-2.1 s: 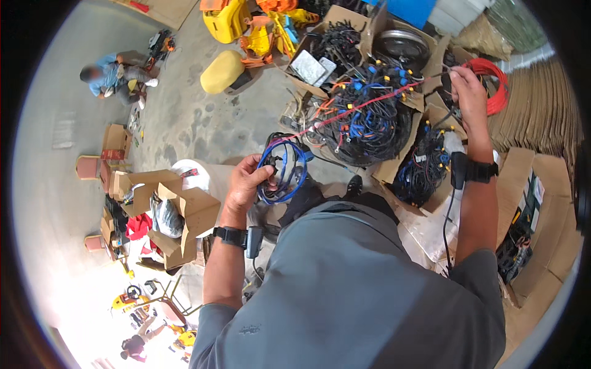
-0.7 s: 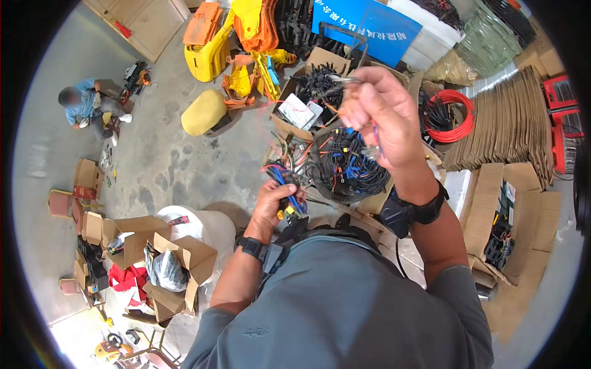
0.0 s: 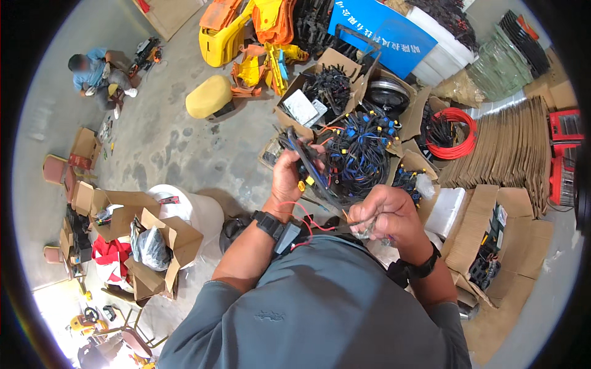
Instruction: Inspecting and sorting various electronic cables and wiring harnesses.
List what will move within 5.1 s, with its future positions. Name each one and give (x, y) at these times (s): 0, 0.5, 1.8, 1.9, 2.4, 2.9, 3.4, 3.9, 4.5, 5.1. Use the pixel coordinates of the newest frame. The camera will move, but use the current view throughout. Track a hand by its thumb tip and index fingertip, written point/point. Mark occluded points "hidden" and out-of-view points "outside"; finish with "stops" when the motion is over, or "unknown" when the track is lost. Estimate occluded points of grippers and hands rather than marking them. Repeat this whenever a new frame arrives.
blue and black wiring harness with red lead: (309, 169) (296, 159) (303, 184) (307, 190) (302, 211) (298, 203) (300, 187) (283, 159) (298, 162) (323, 189)
left hand: (297, 153)/(310, 141) (278, 129)/(286, 121) (308, 241)/(330, 218) (307, 263)/(327, 244) (293, 275)/(299, 265) (297, 254)/(310, 240) (312, 230)/(317, 220) (317, 185)/(313, 182) (336, 185)/(323, 166) (312, 179)/(317, 153)
right hand: (377, 223)/(363, 218) (394, 215)/(380, 203) (313, 200)/(312, 193) (316, 192)/(313, 184) (324, 172)/(321, 164) (329, 171)/(329, 162) (315, 164)/(317, 170) (303, 172)/(306, 151) (316, 157)/(310, 136) (330, 182)/(321, 155)

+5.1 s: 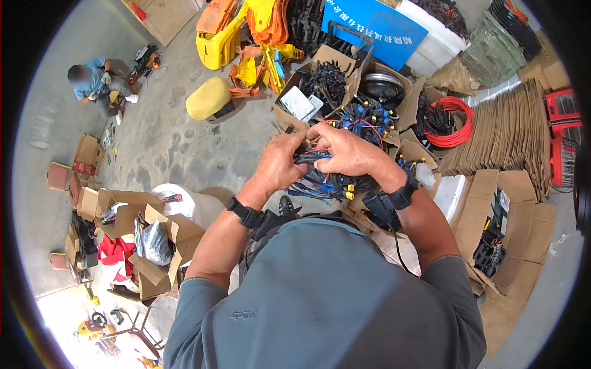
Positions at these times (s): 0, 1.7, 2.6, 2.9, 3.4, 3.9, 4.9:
blue and black wiring harness with red lead: (316, 173) (299, 152) (292, 158) (316, 169) (315, 178) (296, 147) (300, 170)
left hand: (305, 164)/(308, 138) (292, 139)/(283, 142) (290, 155)/(283, 150) (298, 171)/(307, 161) (297, 168)/(300, 153) (282, 144)/(276, 146) (285, 162)/(284, 153)
right hand: (321, 164)/(311, 139) (302, 168)/(295, 141) (333, 151)/(331, 151) (327, 117)/(336, 114) (340, 137)/(341, 137) (297, 172)/(290, 144) (301, 178)/(303, 182)

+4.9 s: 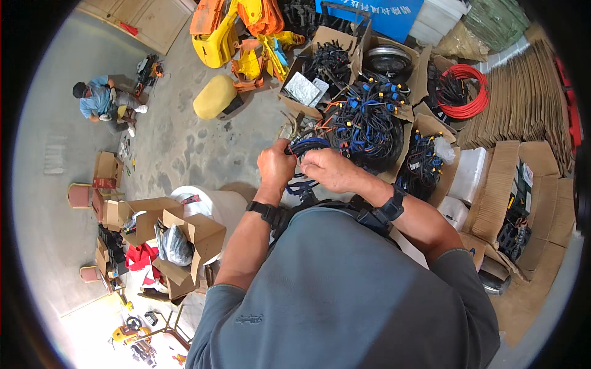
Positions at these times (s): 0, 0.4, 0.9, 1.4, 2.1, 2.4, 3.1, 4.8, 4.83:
blue and black wiring harness with red lead: (305, 159) (301, 159) (300, 155) (328, 161) (318, 188) (337, 193) (365, 175) (320, 169) (319, 170)
left hand: (290, 152)/(288, 143) (294, 150)/(291, 145) (292, 148)/(281, 147) (309, 167)/(309, 163) (306, 191)/(305, 180) (319, 191)/(319, 181) (348, 192)/(353, 181) (307, 173)/(303, 169) (307, 174)/(304, 169)
right hand: (304, 168)/(307, 171) (313, 170)/(316, 171) (308, 183)/(310, 183) (326, 115)/(328, 116) (308, 136)/(311, 128) (344, 135)/(348, 127) (346, 153)/(346, 152) (327, 189)/(329, 192) (326, 185)/(328, 189)

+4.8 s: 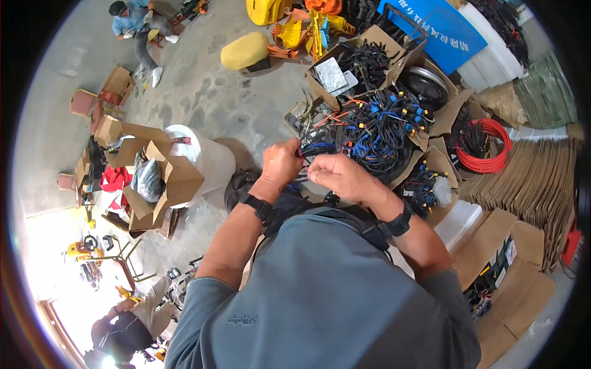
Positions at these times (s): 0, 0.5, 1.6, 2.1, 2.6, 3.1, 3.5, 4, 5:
blue and black wiring harness with red lead: (312, 157) (332, 178) (316, 142) (319, 143) (316, 160) (337, 179) (341, 173) (342, 173) (321, 138)
left hand: (299, 156)/(298, 151) (317, 180)/(318, 170) (314, 140)/(302, 144) (313, 136)/(298, 135) (316, 148)/(309, 148) (328, 177)/(326, 170) (334, 174)/(335, 160) (329, 165)/(336, 144) (296, 135)/(297, 131)
right hand: (312, 175)/(313, 179) (330, 155)/(331, 152) (317, 165)/(315, 154) (309, 174)/(309, 174) (324, 169)/(322, 168) (324, 153)/(324, 150) (337, 139)/(335, 136) (334, 139)/(333, 139) (316, 154)/(310, 140)

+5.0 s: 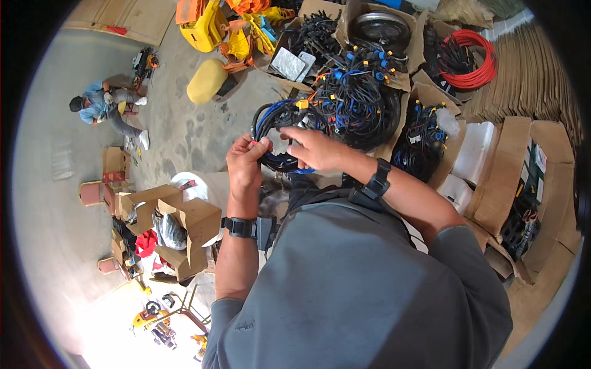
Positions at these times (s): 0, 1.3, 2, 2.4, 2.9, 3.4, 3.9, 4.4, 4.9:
blue and black wiring harness with red lead: (288, 131) (296, 144) (293, 136) (284, 131) (295, 131) (295, 168) (301, 163) (306, 162) (307, 168)
left hand: (264, 139)/(263, 135) (271, 148)/(277, 143) (270, 147)/(269, 138) (275, 150)/(270, 136) (280, 152)/(272, 137) (296, 161)/(291, 146) (300, 162)/(296, 152) (300, 166)/(296, 159) (302, 177)/(297, 169)
right hand: (290, 148)/(280, 136) (280, 141)/(281, 136) (279, 147)/(278, 150) (285, 155)/(290, 158) (286, 162)/(293, 158) (292, 158)/(296, 153) (300, 154)/(297, 145) (309, 160)/(300, 150) (310, 164)/(305, 156)

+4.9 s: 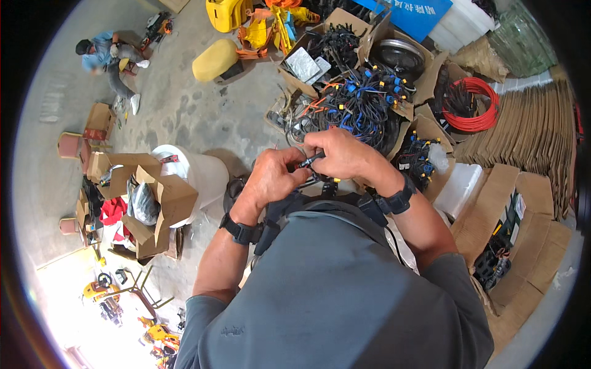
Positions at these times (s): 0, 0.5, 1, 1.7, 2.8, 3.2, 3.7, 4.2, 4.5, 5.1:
blue and black wiring harness with red lead: (312, 168) (309, 163) (312, 162) (303, 140) (301, 116) (293, 113) (293, 118) (295, 122) (298, 130) (307, 134)
left hand: (305, 175)/(301, 167) (306, 166)/(304, 145) (309, 164)/(305, 150) (285, 139)/(292, 135) (292, 138)/(291, 135) (289, 131)/(292, 136) (278, 121)/(286, 127) (251, 121)/(265, 131) (252, 123)/(259, 135) (292, 133)/(277, 121)
right hand: (317, 165)/(314, 155) (315, 154)/(310, 142) (319, 156)/(313, 140) (316, 129)/(324, 102) (302, 151)/(305, 118) (306, 147)/(306, 116) (296, 166)/(291, 132) (354, 114)/(316, 106) (331, 131)/(307, 106) (323, 128)/(316, 113)

